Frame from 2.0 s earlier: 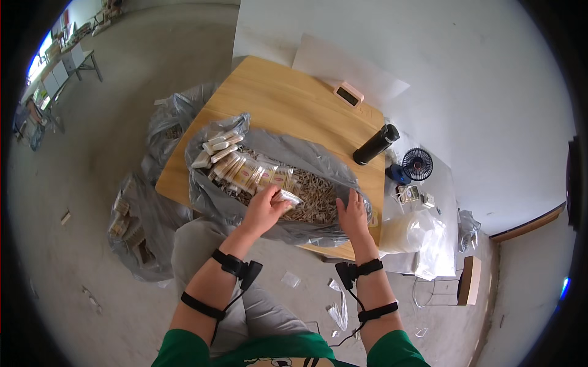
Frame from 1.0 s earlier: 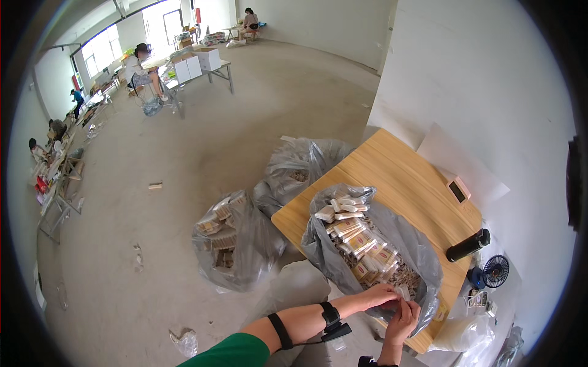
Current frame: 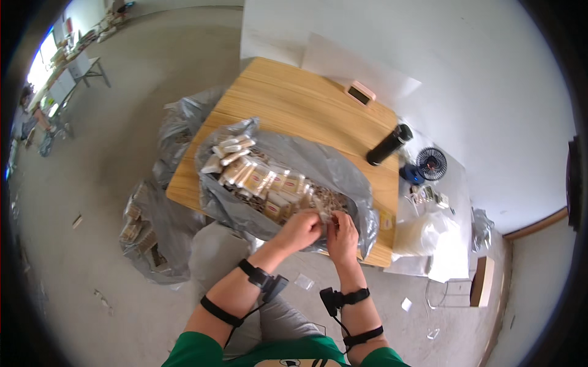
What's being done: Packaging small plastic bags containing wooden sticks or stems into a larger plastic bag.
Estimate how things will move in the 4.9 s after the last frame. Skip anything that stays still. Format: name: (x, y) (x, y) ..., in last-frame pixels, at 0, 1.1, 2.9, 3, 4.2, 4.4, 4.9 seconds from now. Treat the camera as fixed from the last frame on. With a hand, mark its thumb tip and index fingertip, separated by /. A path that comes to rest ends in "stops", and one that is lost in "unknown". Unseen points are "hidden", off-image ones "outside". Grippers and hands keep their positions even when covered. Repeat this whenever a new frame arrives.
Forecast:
small clear cotton swab bag: (324, 216) (330, 215) (325, 216) (326, 216) (318, 205) (324, 207) (339, 219)
yellow paper label: hidden hidden (320, 217) (321, 217) (310, 208) (314, 209) (318, 216)
left hand: (321, 226)/(317, 225) (324, 217)/(322, 211) (311, 201)/(305, 205) (309, 201)/(303, 205) (298, 196)/(294, 195) (296, 196)/(293, 193) (312, 201)/(309, 199)
right hand: (334, 223)/(335, 214) (338, 211)/(336, 212) (342, 207)/(335, 213) (343, 208)/(335, 214) (326, 208)/(320, 208) (331, 210)/(326, 212) (329, 213)/(323, 219)

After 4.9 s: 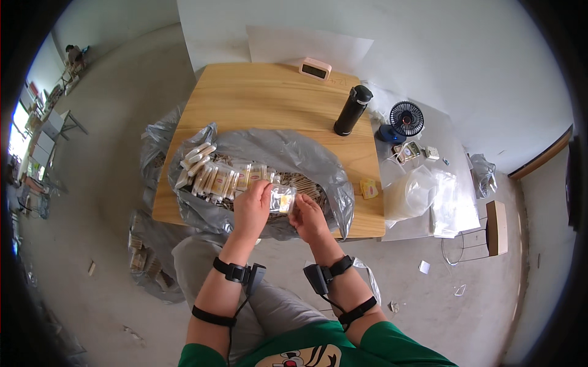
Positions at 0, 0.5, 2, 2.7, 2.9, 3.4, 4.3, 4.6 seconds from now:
small clear cotton swab bag: (281, 199) (286, 196) (370, 213) (363, 230) stops
small clear cotton swab bag: hidden (288, 212) (288, 212) (214, 227) (228, 247) (267, 260) (278, 283) (278, 275)
yellow paper label: (286, 200) (309, 200) (366, 189) stops
left hand: (271, 187)/(268, 186) (267, 183)/(262, 184) (277, 211)/(277, 214) (257, 203)/(242, 198) (283, 210)/(272, 197) (303, 229)/(298, 214) (298, 228)/(301, 234) (301, 230)/(299, 231)
right hand: (300, 194)/(294, 201) (320, 198)/(317, 201) (363, 216)/(369, 207) (376, 222)/(379, 212) (334, 220)/(334, 207) (307, 218)/(308, 212) (306, 239)/(304, 231) (307, 234)/(307, 224)

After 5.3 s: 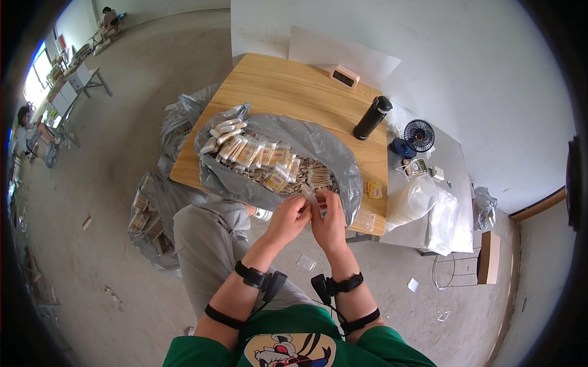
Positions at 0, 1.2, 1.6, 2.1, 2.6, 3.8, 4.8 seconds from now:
small clear cotton swab bag: (311, 196) (310, 183) (311, 182) (308, 175) (307, 187) (283, 179) (271, 181)
yellow paper label: hidden hidden (311, 185) (309, 176) (308, 188) (286, 181) (293, 185)
left hand: (310, 208)/(306, 208) (311, 181)/(307, 178) (308, 171)/(305, 174) (287, 163)/(288, 170) (297, 176)/(290, 183) (269, 169)/(265, 175) (257, 173)/(256, 173)
right hand: (317, 202)/(320, 193) (317, 175)/(316, 176) (324, 169)/(323, 174) (320, 179)/(317, 181) (319, 178)/(315, 183) (330, 169)/(332, 176) (297, 189)/(302, 183)

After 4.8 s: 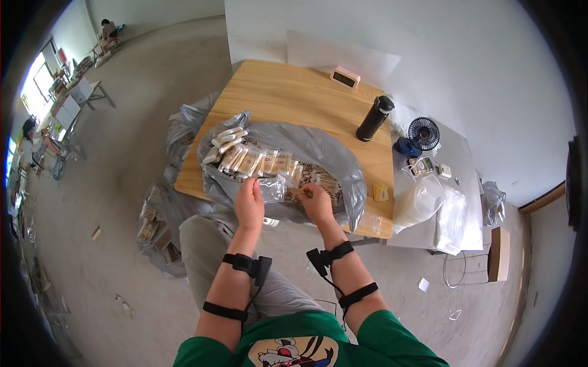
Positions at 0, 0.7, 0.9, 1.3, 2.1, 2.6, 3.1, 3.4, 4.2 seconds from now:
small clear cotton swab bag: (272, 189) (287, 200) (299, 203) (334, 218) (374, 222) stops
small clear cotton swab bag: hidden hidden hidden (279, 187) (279, 187) (280, 184) (309, 187) (306, 203) (305, 199)
yellow paper label: (296, 192) (376, 190) (375, 189) (378, 192) stops
left hand: (257, 181)/(257, 181) (267, 190)/(267, 193) (279, 192)/(280, 195) (316, 204)/(317, 207) (269, 189)/(262, 190) (287, 196)/(275, 183) (303, 200)/(298, 178) (307, 209)/(299, 190) (305, 202)/(306, 206)
right hand: (300, 195)/(305, 189) (382, 187)/(383, 183) (381, 189)/(382, 185) (356, 217)/(361, 210) (370, 222)/(381, 212) (354, 224)/(360, 205) (329, 197)/(331, 191) (320, 199)/(320, 197) (315, 208)/(315, 200)

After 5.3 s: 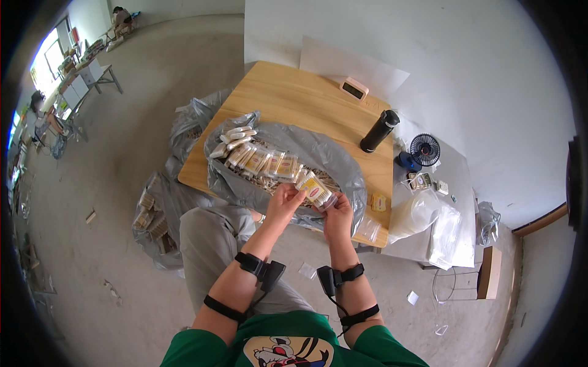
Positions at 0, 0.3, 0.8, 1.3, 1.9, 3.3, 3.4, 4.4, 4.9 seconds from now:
small clear cotton swab bag: (316, 191) (309, 190) (309, 194) (308, 190) (300, 190) (267, 185) (267, 186) (298, 201) (346, 222)
yellow paper label: (315, 191) (310, 195) (308, 197) (307, 196) (298, 190) (283, 198) (284, 198) (375, 201) (379, 203)
left hand: (303, 192)/(299, 188) (305, 190)/(302, 187) (301, 185)/(297, 187) (300, 183)/(294, 186) (287, 183)/(288, 187) (257, 176)/(252, 180) (256, 177)/(252, 181) (282, 190)/(278, 198) (333, 212)/(328, 218)
right hand: (325, 201)/(327, 192) (322, 191)/(321, 184) (318, 184)/(318, 188) (313, 175)/(312, 177) (325, 183)/(315, 187) (290, 200)/(297, 197) (291, 200)/(296, 198) (382, 200)/(386, 200) (354, 227)/(361, 220)

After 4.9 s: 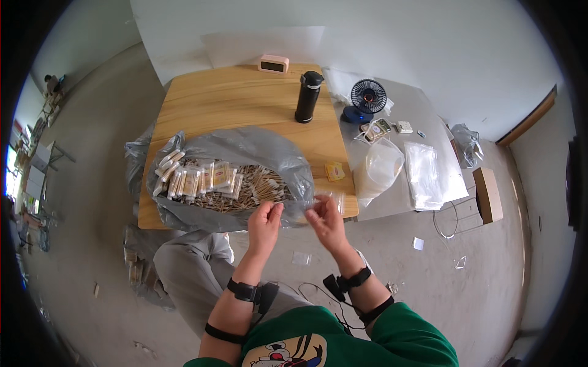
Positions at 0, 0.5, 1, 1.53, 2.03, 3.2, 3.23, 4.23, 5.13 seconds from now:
small clear cotton swab bag: (295, 212) (331, 201) (335, 190) (331, 205) stops
small clear cotton swab bag: (235, 186) (235, 186) (235, 186) (239, 182) (268, 194) (261, 215) (265, 215) (273, 226) (270, 208)
left hand: (281, 205)/(280, 212) (249, 206)/(249, 214) (231, 187)/(225, 176) (237, 172)/(230, 166) (261, 196)/(260, 184) (270, 220)/(268, 222) (273, 222)/(269, 224) (274, 230)/(268, 233) (259, 205)/(258, 196)
right hand: (312, 210)/(317, 200) (340, 198)/(351, 191) (320, 207)/(321, 188) (344, 194)/(348, 184) (284, 187)/(281, 184) (277, 231)/(271, 219) (279, 232)/(272, 220) (282, 226)/(283, 218) (290, 217)/(288, 209)

